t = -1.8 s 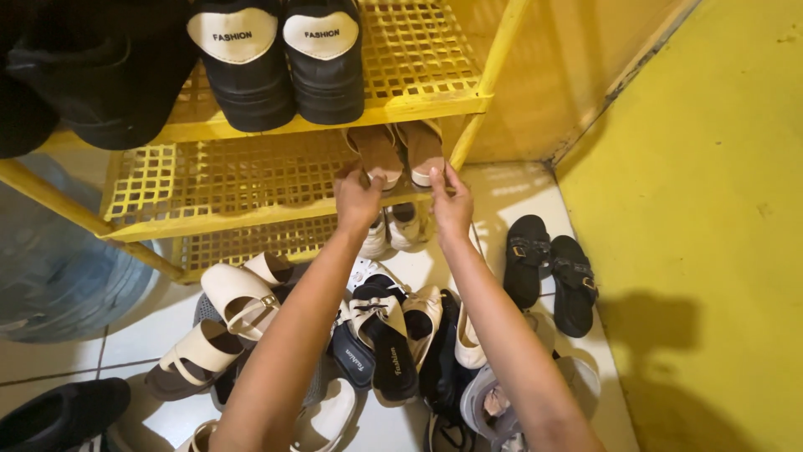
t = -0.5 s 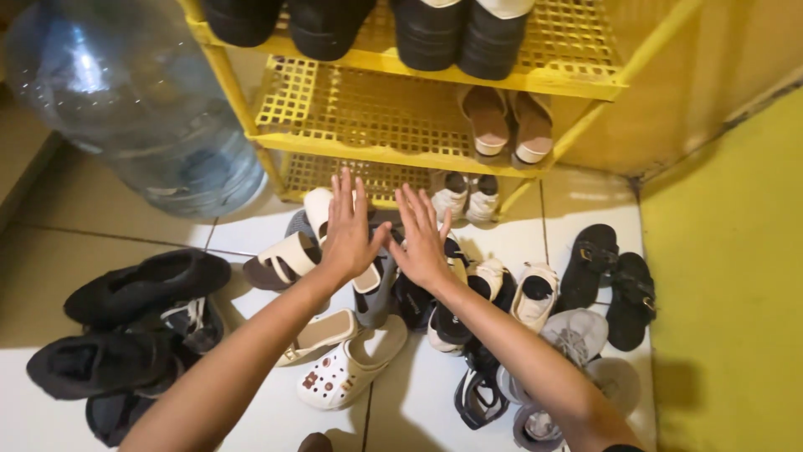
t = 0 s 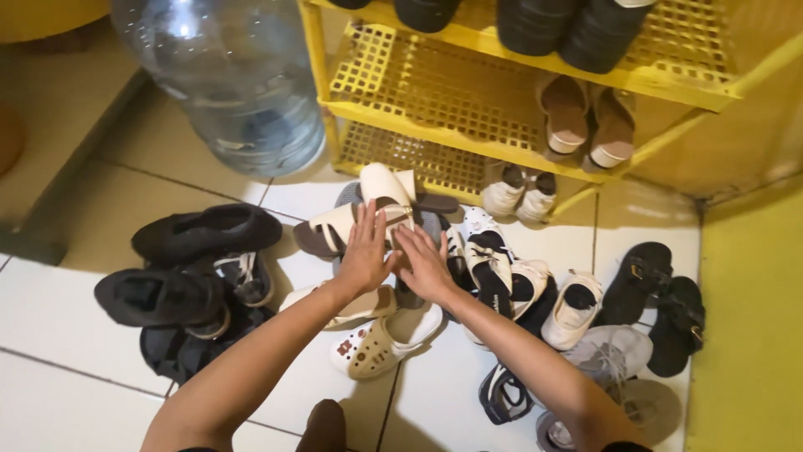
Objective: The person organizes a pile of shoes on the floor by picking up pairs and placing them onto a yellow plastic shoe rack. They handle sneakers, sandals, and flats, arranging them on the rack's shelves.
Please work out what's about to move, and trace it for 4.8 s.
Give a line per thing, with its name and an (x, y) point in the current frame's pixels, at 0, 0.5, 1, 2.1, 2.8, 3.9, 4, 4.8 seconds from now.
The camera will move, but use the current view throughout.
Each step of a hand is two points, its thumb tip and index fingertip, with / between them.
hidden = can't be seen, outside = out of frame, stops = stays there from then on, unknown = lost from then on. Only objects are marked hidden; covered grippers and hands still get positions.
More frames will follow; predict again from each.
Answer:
cream mule with strap: (345, 305) (305, 307) (339, 254) (352, 220) (366, 218) (499, 191) (507, 194) (514, 187)
cream mule with strap: (388, 201) (388, 201) (388, 201) (396, 214) (399, 231) (616, 155) (616, 150) (616, 143)
left hand: (399, 254)/(381, 210) (364, 274)/(338, 232) (355, 269)/(336, 230) (360, 249)/(321, 225) (369, 249)/(340, 225) (481, 222)/(469, 189) (488, 225)/(476, 192) (496, 219)/(483, 187)
right hand: (402, 270)/(399, 232) (379, 325)/(371, 289) (377, 281)/(375, 243) (407, 256)/(420, 237) (408, 252)/(415, 238) (622, 188)/(633, 175) (622, 176)/(632, 165) (621, 167)/(628, 159)

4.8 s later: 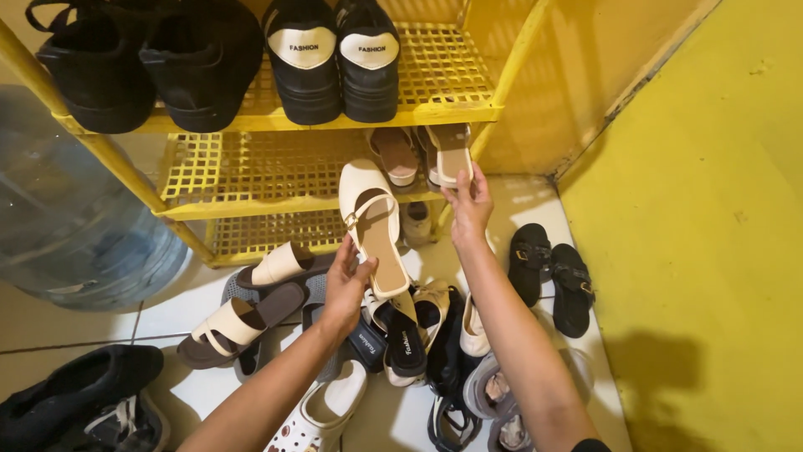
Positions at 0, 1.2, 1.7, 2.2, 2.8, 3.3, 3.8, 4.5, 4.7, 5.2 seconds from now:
cream mule with strap: (373, 226) (371, 186) (392, 159) (394, 154) stops
left hand: (373, 259)/(354, 231) (370, 228)/(340, 200) (370, 254)/(344, 227) (377, 260)/(352, 228) (381, 264)/(357, 230) (407, 273)/(377, 225) (456, 280)/(452, 227) (523, 309)/(524, 266) (528, 311)/(527, 272) (528, 310)/(523, 274)
right hand: (464, 173)/(470, 164) (396, 229)/(397, 200) (405, 179)/(411, 166) (409, 169)/(414, 160) (421, 167)/(426, 159) (410, 216)/(429, 184) (454, 264)/(479, 224) (534, 298)/(554, 280) (547, 303)/(569, 288) (545, 316)/(584, 291)

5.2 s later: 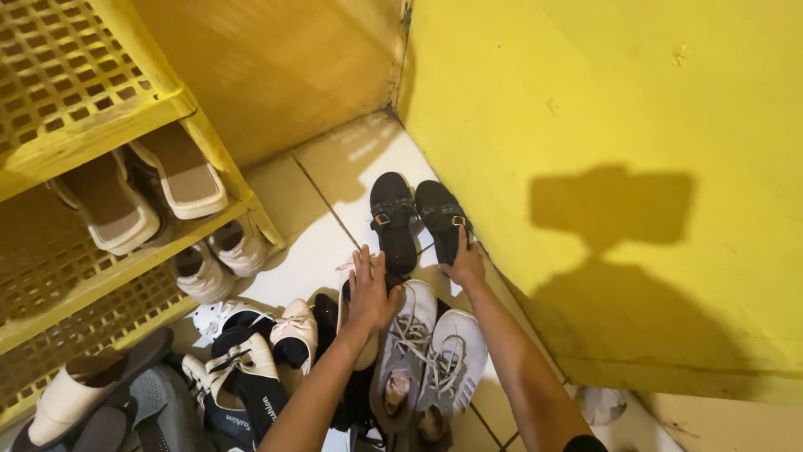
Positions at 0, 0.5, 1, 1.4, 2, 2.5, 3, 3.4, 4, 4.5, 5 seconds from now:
black buckle sandal: (443, 220) (443, 227) (397, 203) (275, 274) (115, 348) (82, 284) (81, 276) (64, 269) (48, 265) stops
left hand: (398, 289)/(378, 252) (394, 290)/(375, 255) (364, 291)/(342, 259) (308, 358)/(276, 318) (179, 431)/(120, 398) (132, 380)/(66, 341) (118, 353)/(42, 322) (84, 348)/(41, 343) (91, 356)/(44, 331) (181, 346)/(131, 306) (320, 314)/(283, 265)
right hand: (439, 269)/(465, 225) (438, 262)/(477, 226) (399, 258)/(438, 217) (303, 347)/(332, 281) (160, 422)/(181, 344) (108, 324)/(142, 276) (106, 322)/(143, 290) (111, 319)/(130, 319) (96, 342)/(103, 297) (192, 340)/(156, 297) (317, 286)/(317, 246)

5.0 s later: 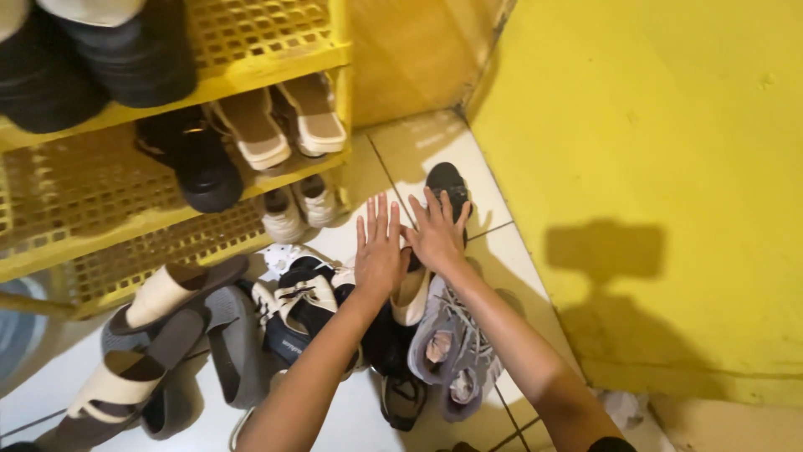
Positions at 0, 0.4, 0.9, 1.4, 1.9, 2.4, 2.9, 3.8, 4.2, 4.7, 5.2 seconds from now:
black buckle sandal: (447, 197) (447, 197) (455, 203) (457, 201) (439, 194) (382, 234) (250, 309) (104, 231) (74, 221) (60, 212) (59, 200)
left hand: (409, 251)/(393, 201) (440, 252)/(432, 208) (444, 249)/(432, 210) (444, 254)/(429, 213) (437, 255)/(423, 206) (389, 270)/(398, 223) (265, 348)/(288, 303) (184, 284)/(152, 246) (186, 264)/(155, 232) (169, 245)/(146, 222) (173, 232)/(151, 206)
right hand: (405, 230)/(413, 196) (450, 232)/(470, 218) (443, 242)/(475, 225) (451, 230)/(472, 219) (440, 208)/(462, 188) (411, 223)/(412, 212) (318, 293)/(306, 269) (182, 247)/(195, 221) (233, 220)/(259, 191) (225, 231)/(225, 187) (217, 246)/(224, 185)

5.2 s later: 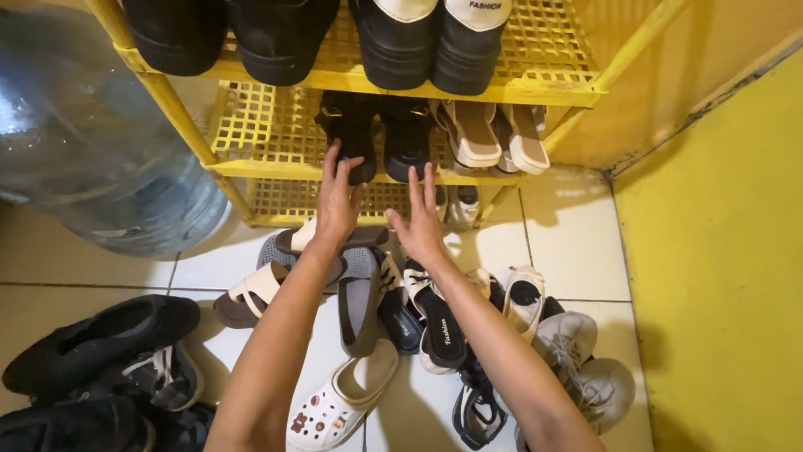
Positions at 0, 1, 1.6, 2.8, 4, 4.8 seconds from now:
black buckle sandal: (349, 137) (298, 175) stops
brown slide with cream strap: (329, 236) (329, 236) (331, 237) (381, 153) (404, 139) (404, 139)
left hand: (361, 185)/(359, 159) (307, 269)/(301, 237) (311, 279)/(307, 246) (356, 237)/(337, 193) (338, 247)/(318, 208) (303, 282)/(275, 249)
right hand: (388, 211)/(417, 163) (371, 239)/(381, 228) (380, 233)/(389, 231) (433, 200)/(432, 188) (351, 224)/(351, 227) (320, 270)/(330, 258)

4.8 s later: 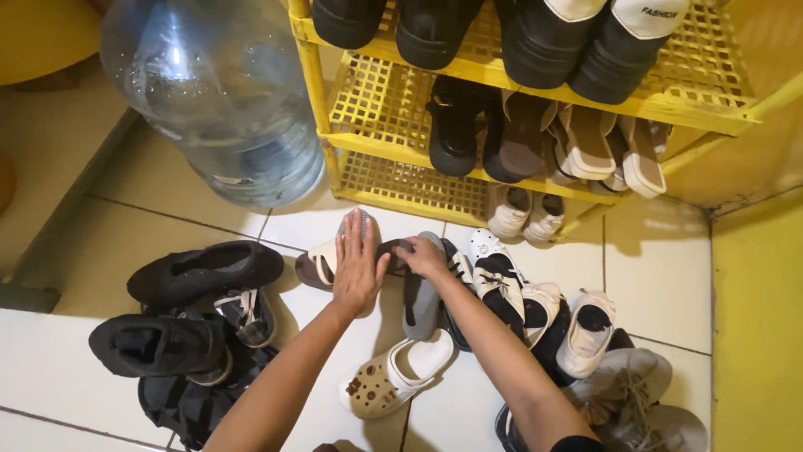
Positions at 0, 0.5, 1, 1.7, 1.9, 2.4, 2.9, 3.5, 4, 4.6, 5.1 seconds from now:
brown slide with cream strap: (341, 264) (373, 236) (426, 136) (462, 124) stops
black Fashion sandal with cream bow: (501, 291) (501, 291) (501, 291) (501, 291) (501, 291) (501, 291) (501, 291) (501, 291) (501, 291) (501, 291) (526, 294)
left hand: (387, 255)/(368, 220) (405, 246)/(396, 208) (437, 209)/(433, 172) (449, 194)/(449, 159) (453, 207)/(452, 167) (457, 210)/(454, 164) (458, 209)/(450, 164) (492, 255)/(485, 206) (504, 295)/(504, 239) (485, 308)/(485, 251) (459, 316)/(460, 272)
right hand: (395, 250)/(403, 241) (428, 227)/(427, 219) (478, 186)/(476, 176) (491, 169)/(476, 170) (510, 176)/(490, 178) (505, 176)/(494, 181) (493, 180)/(486, 180) (510, 250)/(506, 249) (507, 327)/(504, 281) (500, 362)/(483, 300) (500, 339)/(505, 304)

